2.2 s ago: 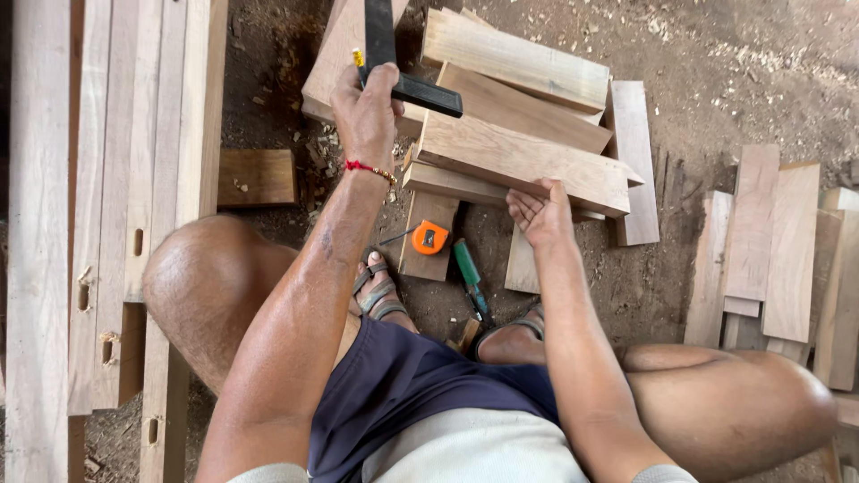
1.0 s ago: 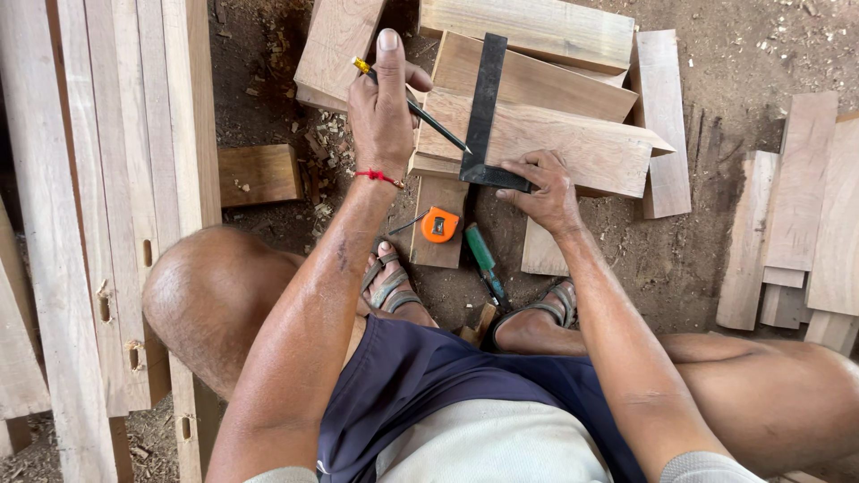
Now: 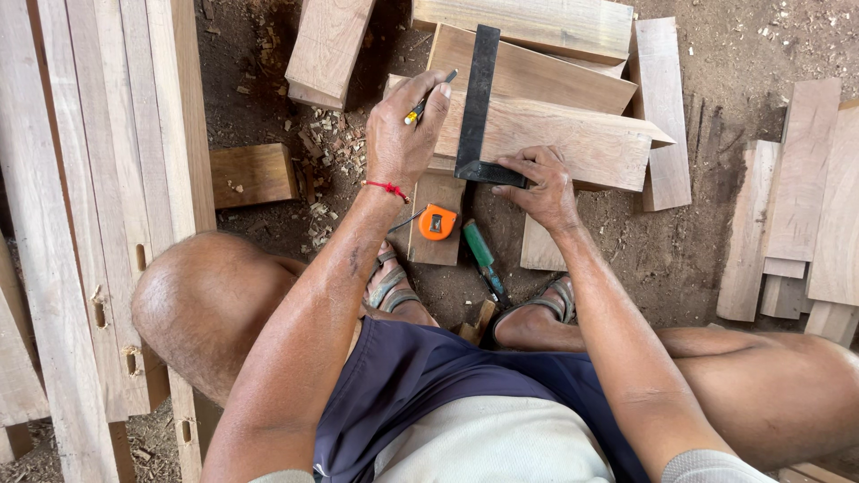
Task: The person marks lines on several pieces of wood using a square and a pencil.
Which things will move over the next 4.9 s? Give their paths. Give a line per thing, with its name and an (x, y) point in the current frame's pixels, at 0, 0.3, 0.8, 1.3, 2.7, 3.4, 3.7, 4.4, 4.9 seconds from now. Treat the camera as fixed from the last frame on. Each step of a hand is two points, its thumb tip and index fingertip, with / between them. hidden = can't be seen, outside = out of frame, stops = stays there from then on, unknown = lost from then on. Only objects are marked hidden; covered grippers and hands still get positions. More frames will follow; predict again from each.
black try square: (474, 115) (473, 115) (471, 126) (475, 112) (567, 148) (592, 148) stops
pencil with yellow end: (429, 98) (430, 100) (444, 135) (444, 134) (686, 253) (612, 269) (597, 261) (613, 252) (622, 235)
left hand: (446, 86)/(443, 73) (446, 92)/(441, 78) (453, 140)/(451, 114) (458, 142)/(455, 120) (538, 218)/(569, 190) (536, 216)/(586, 193) stops
right hand: (494, 197)/(500, 163) (493, 196)/(500, 162) (496, 198)/(498, 168) (491, 193)/(499, 163) (680, 242)/(648, 239) (595, 242)/(584, 244) (583, 240)/(578, 234) (607, 239)/(603, 234) (612, 218)/(619, 209)

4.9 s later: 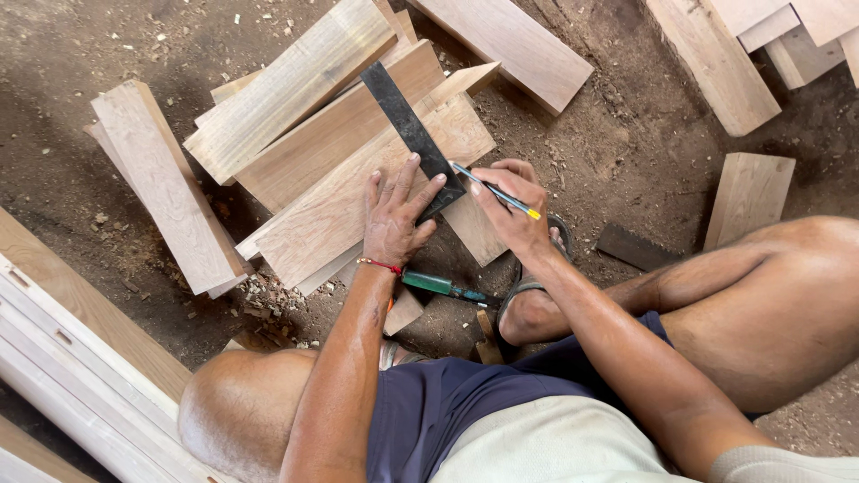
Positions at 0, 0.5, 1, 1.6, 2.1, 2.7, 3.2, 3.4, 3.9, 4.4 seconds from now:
black try square: (413, 137) (416, 136) (397, 138) (64, 270) (97, 289) (100, 313) (100, 313) (100, 322) stops
pencil with yellow end: (497, 192) (487, 160) (500, 210) (432, 199) (411, 179) (415, 170) (417, 170) (394, 169) (414, 154) (398, 191)
left hand: (430, 225)/(443, 178) (429, 224)/(441, 175) (401, 199)/(400, 175) (123, 237)/(95, 235) (131, 238)/(120, 236) (127, 243)/(130, 260) (126, 242)/(127, 262) (123, 243)/(129, 265) (133, 241)/(133, 263) (144, 238)/(141, 249)
right hand: (473, 188)/(474, 174) (468, 166)/(465, 156) (472, 216)/(482, 208) (400, 204)/(394, 196) (379, 186)/(379, 182) (383, 174)/(386, 172) (380, 180)/(383, 178) (365, 178)/(367, 172) (378, 160)/(380, 158) (368, 190)/(369, 186)

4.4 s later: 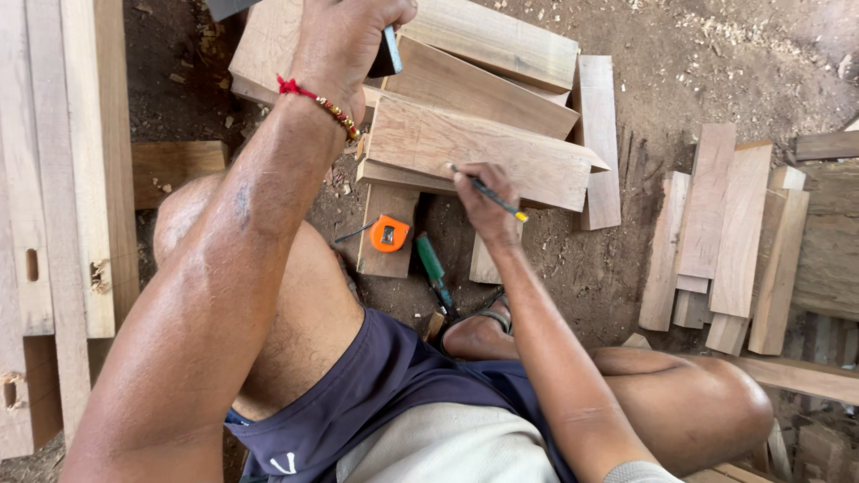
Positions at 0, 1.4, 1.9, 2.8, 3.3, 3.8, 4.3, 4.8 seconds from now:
black try square: (255, 4) outside outside outside outside outside outside outside
pencil with yellow end: (489, 193) (595, 197) (789, 130) (570, 147) (513, 114) (514, 121) (551, 165) (506, 224)
pinkish wooden board: (478, 152) (589, 142) (678, 118) (616, 146) stops
tan board with grey streaks: (481, 89) (481, 89) (481, 89) (481, 89) (481, 101) (483, 118) (528, 137) (489, 175)
left hand: (408, 17)/(389, 17) outside outside outside outside outside outside outside
right hand: (469, 170)/(470, 169) (579, 189)/(599, 168) (728, 127)/(833, 103) (551, 144)/(572, 116) (495, 121)/(514, 93) (496, 140)/(507, 106) (551, 157)/(545, 145) (493, 213)/(505, 205)

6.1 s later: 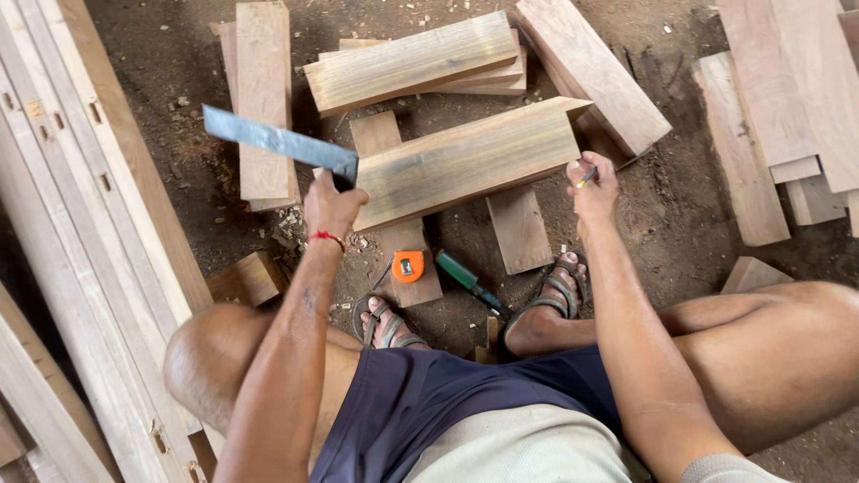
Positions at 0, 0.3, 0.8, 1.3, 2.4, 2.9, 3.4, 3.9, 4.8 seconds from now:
black try square: (295, 148) (326, 165) (281, 142) (274, 130) (329, 183) (466, 154) (496, 149) (508, 156) (503, 154)
pencil with yellow end: (587, 177) (594, 160) (571, 129) (557, 81) (557, 168) (630, 213) (602, 261) (576, 263) (514, 268)
tan board with grey streaks: (464, 166) (465, 161) (448, 145) (431, 124) (446, 171) (452, 179) stops
left hand: (362, 194)/(342, 174) (375, 228)/(361, 209) (341, 184)/(331, 175) (321, 153)/(313, 134) (343, 204)/(335, 192) (469, 216)/(464, 195) (482, 224)/(506, 188) (483, 233)/(516, 198) (479, 235)/(512, 200)
right hand: (571, 169)/(582, 157) (577, 150)/(584, 140) (565, 125)/(572, 110) (547, 87)/(553, 77) (556, 170)/(560, 163) (610, 181)/(599, 181) (595, 231)/(568, 230) (546, 247)/(544, 248) (501, 264)/(504, 258)

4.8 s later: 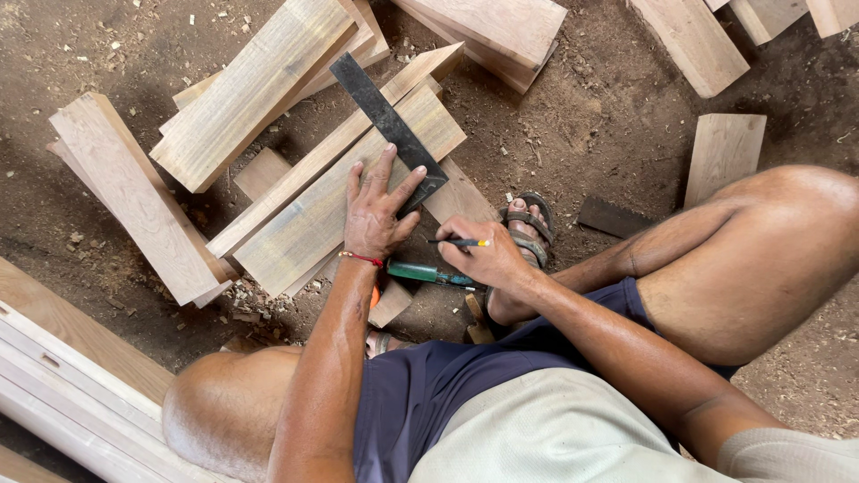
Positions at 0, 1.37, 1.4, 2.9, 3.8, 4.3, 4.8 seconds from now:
black try square: (391, 125) (396, 126) (396, 127) (331, 215) (306, 218) stops
pencil with yellow end: (459, 241) (453, 142) (459, 149) (268, 257) (193, 325) (235, 288) (285, 260)
left hand: (417, 217)/(424, 171) (419, 216)/(428, 169) (419, 216)/(428, 169) (261, 253)/(292, 247) (143, 329)/(209, 296) (228, 274)/(241, 271) (287, 258)/(272, 242)
right hand: (443, 246)/(444, 237) (439, 152)/(437, 136) (446, 159)/(442, 145) (384, 251)/(369, 230) (380, 252)/(355, 230) (381, 248)/(358, 225) (382, 237)/(357, 222)

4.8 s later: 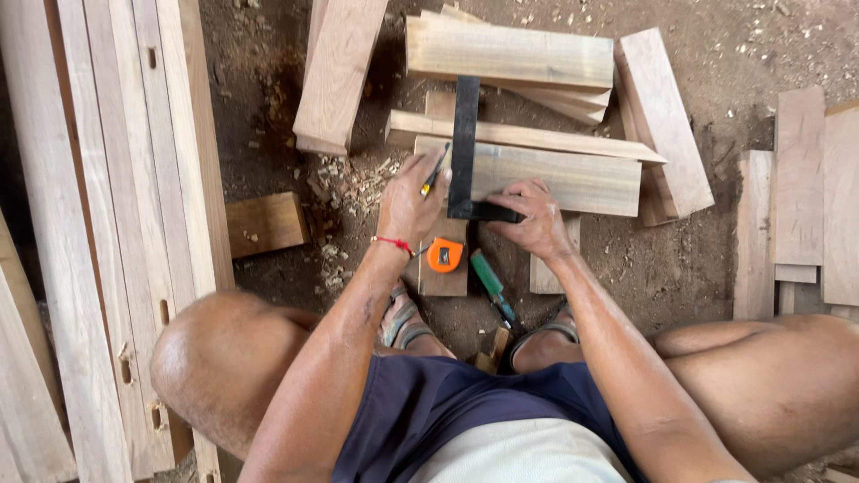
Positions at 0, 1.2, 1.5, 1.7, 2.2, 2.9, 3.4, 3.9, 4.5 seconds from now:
black try square: (463, 158) (441, 115) (359, 83) (325, 75) (324, 72) (427, 103) (466, 157) stops
pencil with yellow end: (435, 170) (413, 140) (334, 120) (329, 151) (333, 147) (405, 129) (384, 120) (402, 147) (418, 143)
tan board with grey streaks: (528, 177) (528, 177) (520, 171) (520, 178) (550, 132) (519, 165) stops
left hand: (443, 172)/(439, 149) (445, 145)/(435, 161) (369, 110)/(363, 115) (336, 97)/(335, 117) (338, 92)/(338, 110) (435, 140)/(432, 147) (402, 114)/(418, 142) (387, 108)/(414, 140) (430, 131)/(428, 126)
right hand: (491, 227)/(491, 200) (474, 206)/(474, 158) (505, 214)/(513, 138) (509, 214)/(511, 143) (557, 140)/(562, 132) (504, 187)/(503, 164) (486, 226)/(491, 194) stops

